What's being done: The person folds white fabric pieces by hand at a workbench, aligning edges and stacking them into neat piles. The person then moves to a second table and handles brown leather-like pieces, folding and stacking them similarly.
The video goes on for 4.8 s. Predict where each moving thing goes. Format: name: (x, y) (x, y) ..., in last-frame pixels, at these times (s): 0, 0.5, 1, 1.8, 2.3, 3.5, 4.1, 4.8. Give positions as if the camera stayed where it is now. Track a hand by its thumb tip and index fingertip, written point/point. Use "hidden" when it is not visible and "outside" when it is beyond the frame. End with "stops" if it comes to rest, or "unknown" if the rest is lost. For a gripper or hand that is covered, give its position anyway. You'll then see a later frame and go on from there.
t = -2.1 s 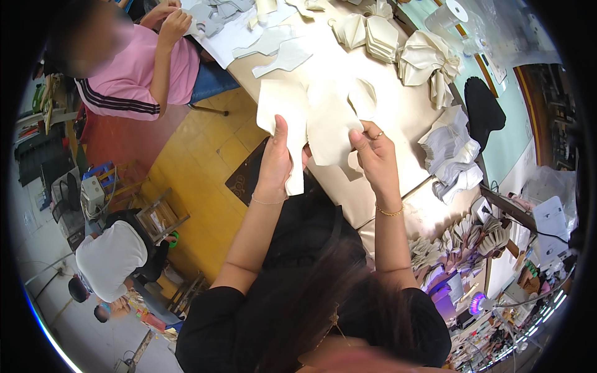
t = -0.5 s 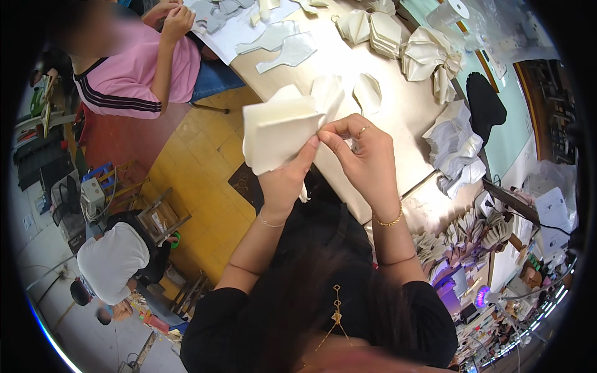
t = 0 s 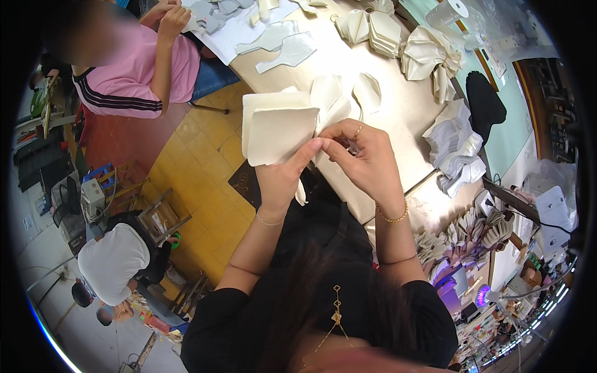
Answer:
bunch of cream fabric pieces: (281, 132) (259, 130) (201, 128) (296, 117) (316, 112) (306, 131) (309, 132) (314, 154)
left hand: (313, 138)/(301, 124) (289, 128)/(279, 119) (232, 115)/(215, 109) (295, 120)/(307, 113) (323, 132)/(316, 110) (317, 173)/(311, 122) (318, 167)/(311, 121) (299, 144)/(313, 156)
right hand: (326, 143)/(326, 142) (335, 131)/(345, 141) (435, 136)/(440, 132) (375, 99)/(379, 104) (339, 126)/(343, 113) (317, 149)/(316, 136) (319, 148)/(321, 139) (327, 149)/(327, 146)

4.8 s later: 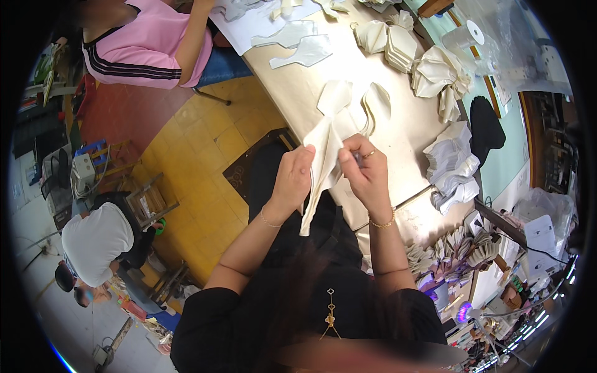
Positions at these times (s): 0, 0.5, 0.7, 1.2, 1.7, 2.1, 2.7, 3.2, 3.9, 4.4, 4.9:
bunch of cream fabric pieces: (322, 156) (305, 141) (269, 114) (187, 114) (284, 112) (308, 106) (311, 109) (313, 125) (315, 129) (316, 119) (314, 124)
left hand: (309, 144)/(319, 157) (281, 140)/(290, 143) (248, 124)/(262, 132) (175, 123)/(184, 112) (274, 117)/(282, 109) (308, 125)/(306, 108) (309, 136)/(305, 111) (308, 145)/(319, 133) (311, 147)/(320, 133) (315, 145)/(321, 120) (299, 121)/(315, 114)
right hand: (336, 153)/(336, 150) (353, 148)/(362, 157) (387, 137)/(396, 152) (462, 149)/(462, 160) (372, 104)/(374, 102) (317, 126)/(316, 119) (311, 132)/(313, 128) (316, 137)/(317, 136) (318, 133)/(323, 133) (317, 134)/(320, 130) (364, 115)/(361, 118)

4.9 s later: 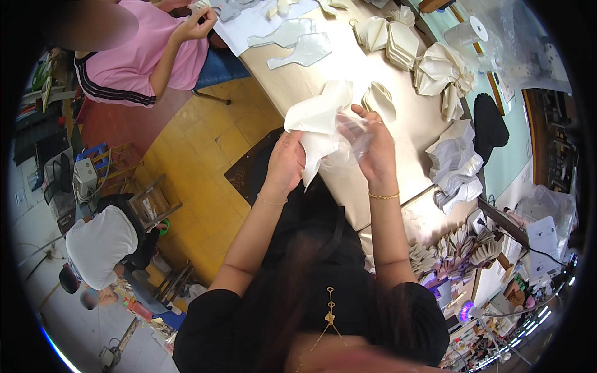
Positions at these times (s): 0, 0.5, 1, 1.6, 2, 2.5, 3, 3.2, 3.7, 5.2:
bunch of cream fabric pieces: (312, 131) (297, 120) (329, 122) (333, 100) (335, 101) (335, 101) (335, 101) (335, 101) (337, 101) hidden
clear plastic film: (350, 140) (407, 162) (350, 157) (361, 133) (366, 265) (340, 245) (343, 241) (344, 241) hidden hidden
left hand: (298, 125)/(314, 117) (283, 117)/(297, 110) (320, 135)/(305, 112) (327, 123)/(314, 118) (313, 115)/(301, 106) (303, 103)/(296, 93) (315, 93)/(302, 90) (326, 88)/(309, 80) (336, 97)/(333, 92) (318, 96)/(315, 74)
right hand: (364, 118)/(361, 121) (399, 126)/(397, 126) (342, 118)/(337, 128) (364, 100)/(367, 99) (375, 242)/(373, 243) (352, 252)/(354, 249) (360, 248)/(357, 248) (347, 251)/(345, 255) (362, 137)/(368, 128) (394, 70)/(401, 70)

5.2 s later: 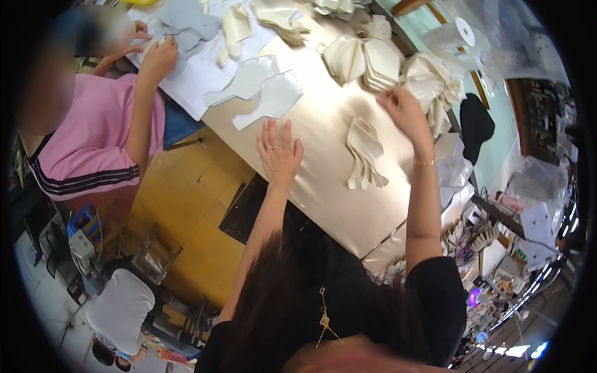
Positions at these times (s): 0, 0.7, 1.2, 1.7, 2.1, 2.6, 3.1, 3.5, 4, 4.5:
fanned stack of cream fabric pieces: (365, 148) (354, 139) (245, 29) (244, 29) (237, 26) (227, 37) (231, 32) stops
light grey paddle-shaped piece: (276, 97) (276, 97) (276, 97) (276, 97) (276, 97) (276, 97) (276, 97) (276, 97) (273, 99) (255, 77)
left hand: (297, 140)/(289, 120) (299, 137)/(289, 117) (301, 141)/(291, 120) (298, 145)/(288, 126) (254, 56)/(254, 43) (238, 80)/(230, 69) (310, 151)/(297, 129) (307, 146)/(299, 124) (307, 147)/(298, 125) (302, 149)/(294, 127)
right hand: (377, 101)/(383, 98) (352, 127)/(353, 115) (236, 19)/(241, 18) (245, 15)/(251, 9) (243, 10)/(248, 11) (241, 22)/(247, 9) (319, 47)/(330, 27) (340, 171)/(341, 163) (286, 92)/(300, 76) (276, 74)/(289, 57)

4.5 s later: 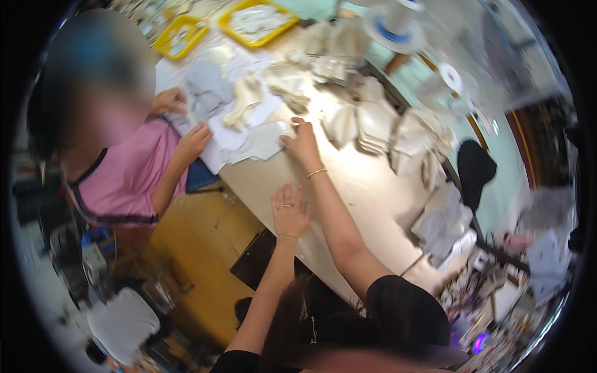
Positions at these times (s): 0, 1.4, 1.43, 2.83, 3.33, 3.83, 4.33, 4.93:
black padded stool: hidden (378, 366) (378, 366) (396, 357) hidden hidden hidden hidden
left hand: (307, 206)/(299, 186) (275, 326)/(276, 314) (278, 330)/(280, 317) (359, 350)/(356, 346) (367, 347)/(363, 344) (380, 338)/(376, 337) (388, 334)/(384, 333) (390, 332)/(386, 330)
right hand: (283, 138)/(294, 122) (294, 363)/(295, 362) (294, 364)/(294, 364) (379, 363)/(378, 362) (393, 341)/(393, 337) (406, 325)/(405, 321) stops

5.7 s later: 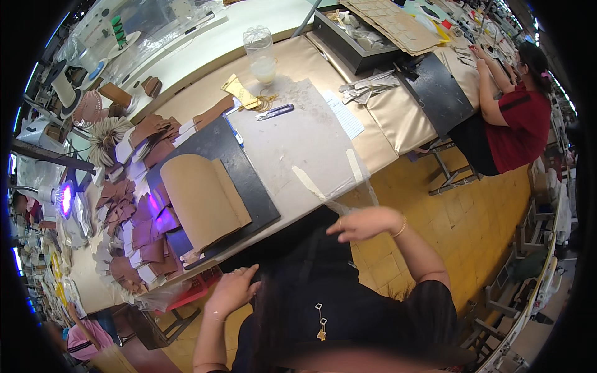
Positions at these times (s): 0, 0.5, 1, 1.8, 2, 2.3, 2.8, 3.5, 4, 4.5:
bundle of silver-grey strips: (368, 89) (367, 91) (356, 92) (265, 131) (262, 127) (261, 128) (307, 133) (323, 149) (297, 151) (294, 146)
rubber band: hidden hidden hidden (273, 145) (262, 145) (271, 182) (288, 133) (303, 93) hidden hidden
left hand: (259, 284)/(255, 266) (239, 156)/(239, 124) (255, 167)/(255, 135) (277, 122)/(287, 127) (270, 122)/(281, 124) (273, 123)/(283, 125) (322, 139)/(325, 137) (321, 143)/(309, 136) (223, 149)/(222, 123) (248, 299)/(252, 304)
right hand: (341, 240)/(331, 231) (375, 92)/(358, 78) (369, 103)/(365, 88) (290, 142)/(287, 129) (274, 153)/(278, 144) (280, 188)/(283, 180) (340, 167)/(343, 166) (307, 89)/(308, 89) (308, 136)/(309, 131) (312, 152)/(311, 147)

